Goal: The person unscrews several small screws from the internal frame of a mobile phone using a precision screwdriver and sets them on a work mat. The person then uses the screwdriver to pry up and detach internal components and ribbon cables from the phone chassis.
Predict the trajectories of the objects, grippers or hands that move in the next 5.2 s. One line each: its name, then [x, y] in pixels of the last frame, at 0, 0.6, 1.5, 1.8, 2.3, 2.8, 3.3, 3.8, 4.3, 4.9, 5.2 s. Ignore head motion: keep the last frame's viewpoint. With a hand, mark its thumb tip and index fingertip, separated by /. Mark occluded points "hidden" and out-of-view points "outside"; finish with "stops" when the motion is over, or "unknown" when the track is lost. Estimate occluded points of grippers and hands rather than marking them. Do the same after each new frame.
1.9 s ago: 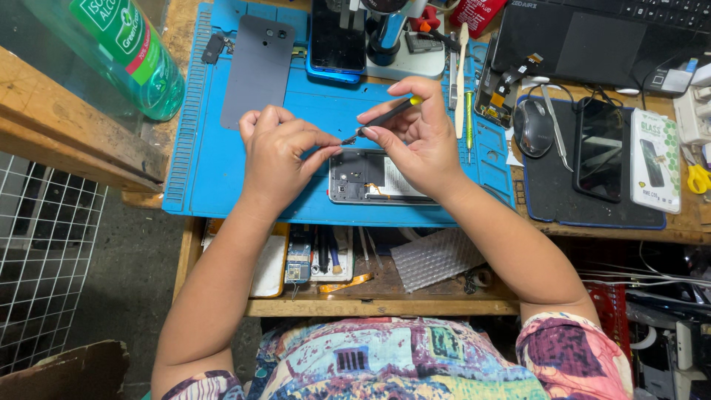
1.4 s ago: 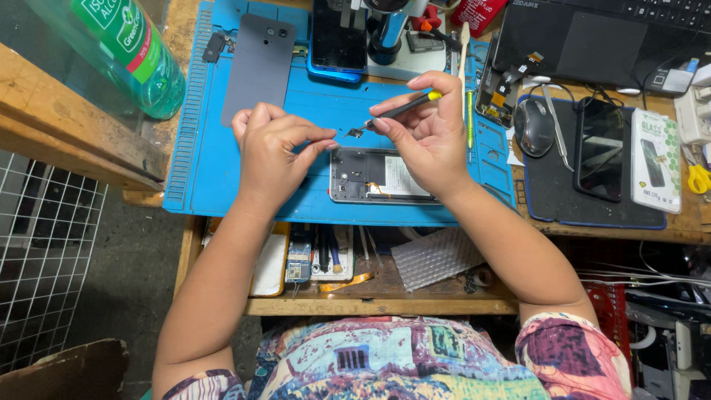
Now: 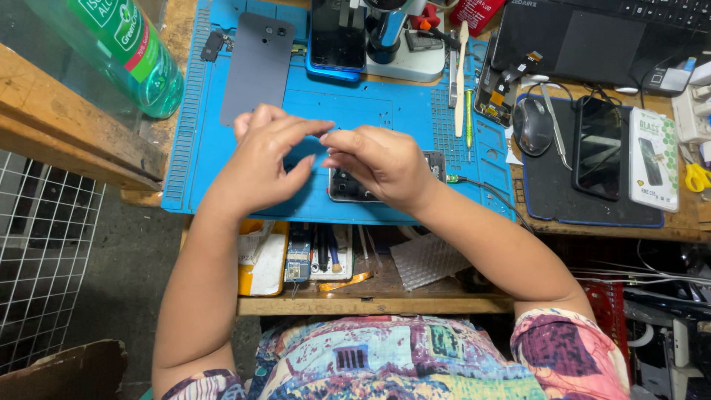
black precision screwdriver with yellow cap: [337, 156] [338, 154] [344, 161] [425, 101] [437, 103] [412, 102] [400, 110] [378, 125] [394, 146] [391, 161] [380, 171]
left hand: [314, 165]/[327, 127] [336, 213]/[337, 113] [336, 213]/[337, 115] [336, 214]/[337, 113] [335, 214]/[336, 112] [335, 214]/[335, 113] [338, 173]/[335, 130] [334, 158]/[326, 149] stops
right hand: [329, 165]/[325, 140] [334, 168]/[325, 143] [331, 178]/[331, 140] [411, 110]/[435, 74] [422, 113]/[441, 82] [400, 110]/[416, 79] [387, 120]/[415, 86] [360, 137]/[385, 105] [380, 157]/[402, 127] [379, 173]/[398, 143] [371, 184]/[381, 153]

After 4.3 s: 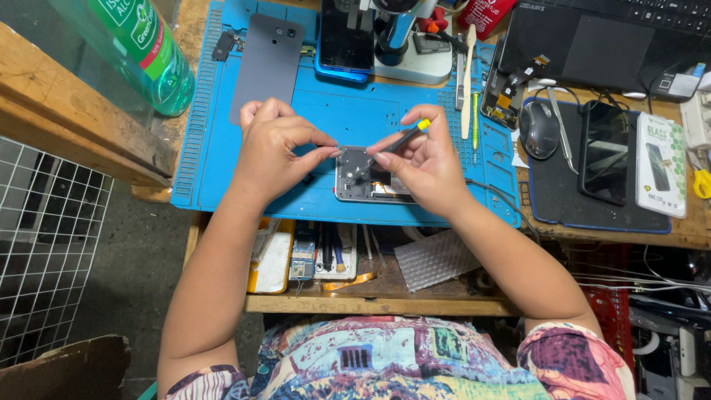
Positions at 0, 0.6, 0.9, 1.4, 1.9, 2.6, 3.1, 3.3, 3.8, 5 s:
black precision screwdriver with yellow cap: [398, 144] [394, 160] [383, 169] [361, 176] [361, 177] [359, 177] [398, 149] [398, 149] [392, 151] [374, 170]
left hand: [337, 153]/[329, 146] [337, 152]/[329, 143] [337, 153]/[329, 145] [336, 151]/[329, 143] [336, 153]/[329, 143] [336, 152]/[329, 144] [335, 161]/[334, 151] [335, 162]/[334, 151] [335, 162]/[334, 154] [333, 155]/[339, 126]
right hand: [384, 156]/[405, 125] [382, 171]/[402, 141] [374, 182]/[385, 151] [346, 192]/[347, 163] [339, 194]/[347, 155] [345, 193]/[346, 166] [380, 159]/[411, 133] [379, 158]/[412, 134] [372, 160]/[406, 138] [357, 184]/[359, 152]

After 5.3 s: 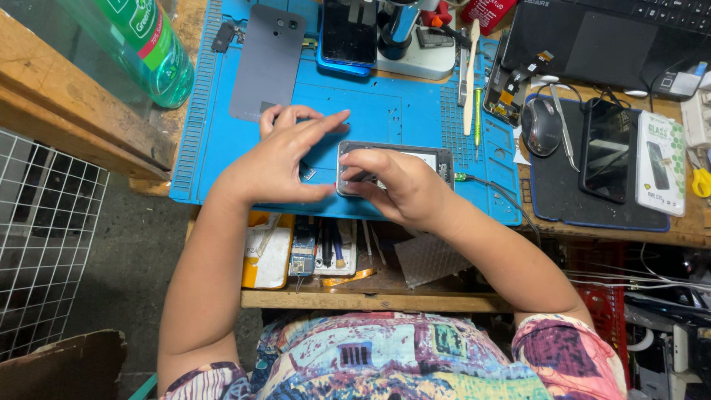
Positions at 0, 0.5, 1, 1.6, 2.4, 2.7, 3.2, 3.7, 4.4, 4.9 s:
black precision screwdriver with yellow cap: [364, 176] [357, 172] [350, 168] [382, 132] [426, 85] [424, 82] [421, 85] [421, 90] [406, 100] [387, 106]
left hand: [330, 194]/[346, 116] [340, 206]/[344, 111] [341, 205]/[344, 114] [340, 205]/[342, 111] [336, 206]/[341, 109] [336, 207]/[340, 109] [335, 207]/[339, 109] [335, 206]/[340, 109] [341, 157]/[346, 124] [341, 149]/[338, 141]
right hand: [354, 190]/[346, 160] [337, 185]/[334, 161] [334, 193]/[337, 148] [340, 188]/[331, 163] [410, 96]/[431, 56] [410, 93]/[427, 56] [408, 96]/[426, 59] [406, 102]/[424, 63] [388, 115]/[416, 72] [372, 123]/[395, 79]

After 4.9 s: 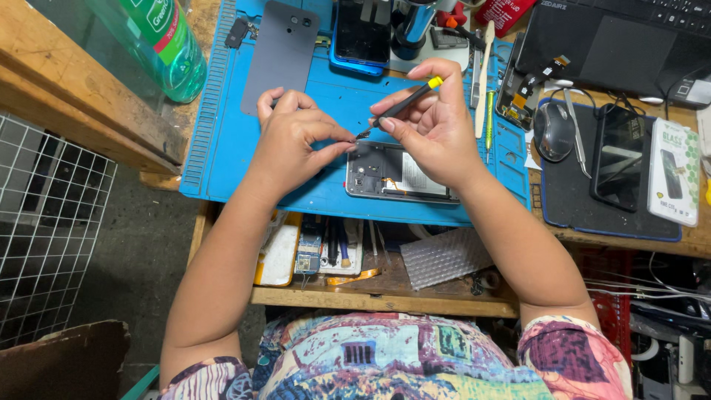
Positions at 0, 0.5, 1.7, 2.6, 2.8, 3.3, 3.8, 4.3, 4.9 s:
black precision screwdriver with yellow cap: [403, 106] [417, 121] [404, 140] [417, 131] [417, 132] [419, 132] [422, 133] [404, 151] [402, 152]
left hand: [355, 148]/[352, 140] [349, 140]/[345, 133] [350, 142]/[346, 134] [354, 163]/[355, 151] [355, 162]/[354, 153] [355, 162]/[353, 151] [356, 162]/[354, 149] [353, 149]/[350, 139] [351, 151]/[349, 140]
right hand: [387, 123]/[413, 79] [402, 136]/[429, 97] [393, 154]/[413, 116] [395, 145]/[431, 109] [394, 145]/[430, 110] [393, 146]/[430, 113] [397, 143]/[439, 114] [387, 164]/[403, 124] [387, 166]/[401, 129]

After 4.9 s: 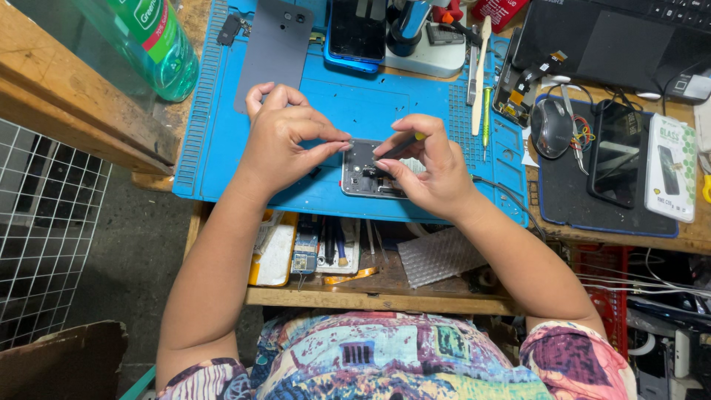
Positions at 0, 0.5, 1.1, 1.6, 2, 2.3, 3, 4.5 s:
black precision screwdriver with yellow cap: [398, 150] [374, 155] [374, 154] [388, 158] [445, 134] [469, 95] [449, 95] [420, 143]
left hand: [346, 149]/[344, 138] [344, 144]/[340, 136] [343, 146]/[340, 137] [348, 149]/[344, 141] [360, 154]/[356, 146] [333, 119]/[335, 114] [335, 126]/[341, 116] [347, 133]/[354, 122]
right hand: [383, 164]/[396, 127] [365, 166]/[361, 136] [364, 171]/[367, 130] [376, 168]/[382, 131] [421, 141]/[464, 114] [451, 103]/[483, 67] [433, 104]/[459, 79] [411, 148]/[437, 118]

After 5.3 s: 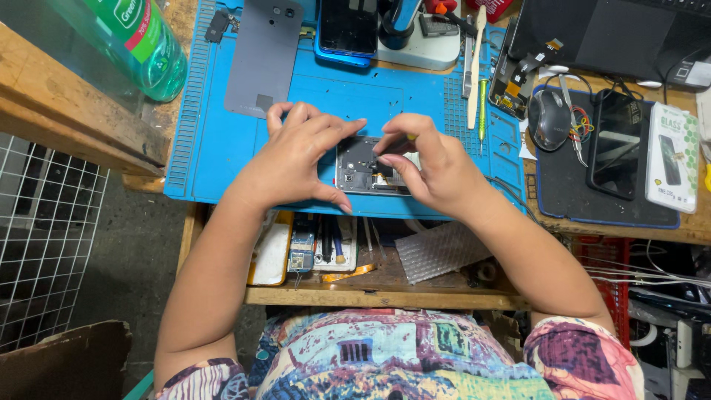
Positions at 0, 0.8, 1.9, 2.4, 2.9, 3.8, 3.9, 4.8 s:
black precision screwdriver with yellow cap: [397, 149] [400, 138] stops
left hand: [349, 217]/[363, 125] [347, 213]/[364, 141] [351, 212]/[363, 170] [353, 211]/[364, 149] [353, 211]/[362, 137] [353, 213]/[368, 149] [354, 213]/[365, 164] [355, 211]/[363, 164]
right hand: [387, 160]/[391, 128] [392, 150]/[397, 119] [396, 153]/[412, 117] [394, 155]/[409, 119] [397, 151]/[413, 116] [396, 150]/[410, 114] [395, 150]/[411, 114] [391, 152]/[404, 117]

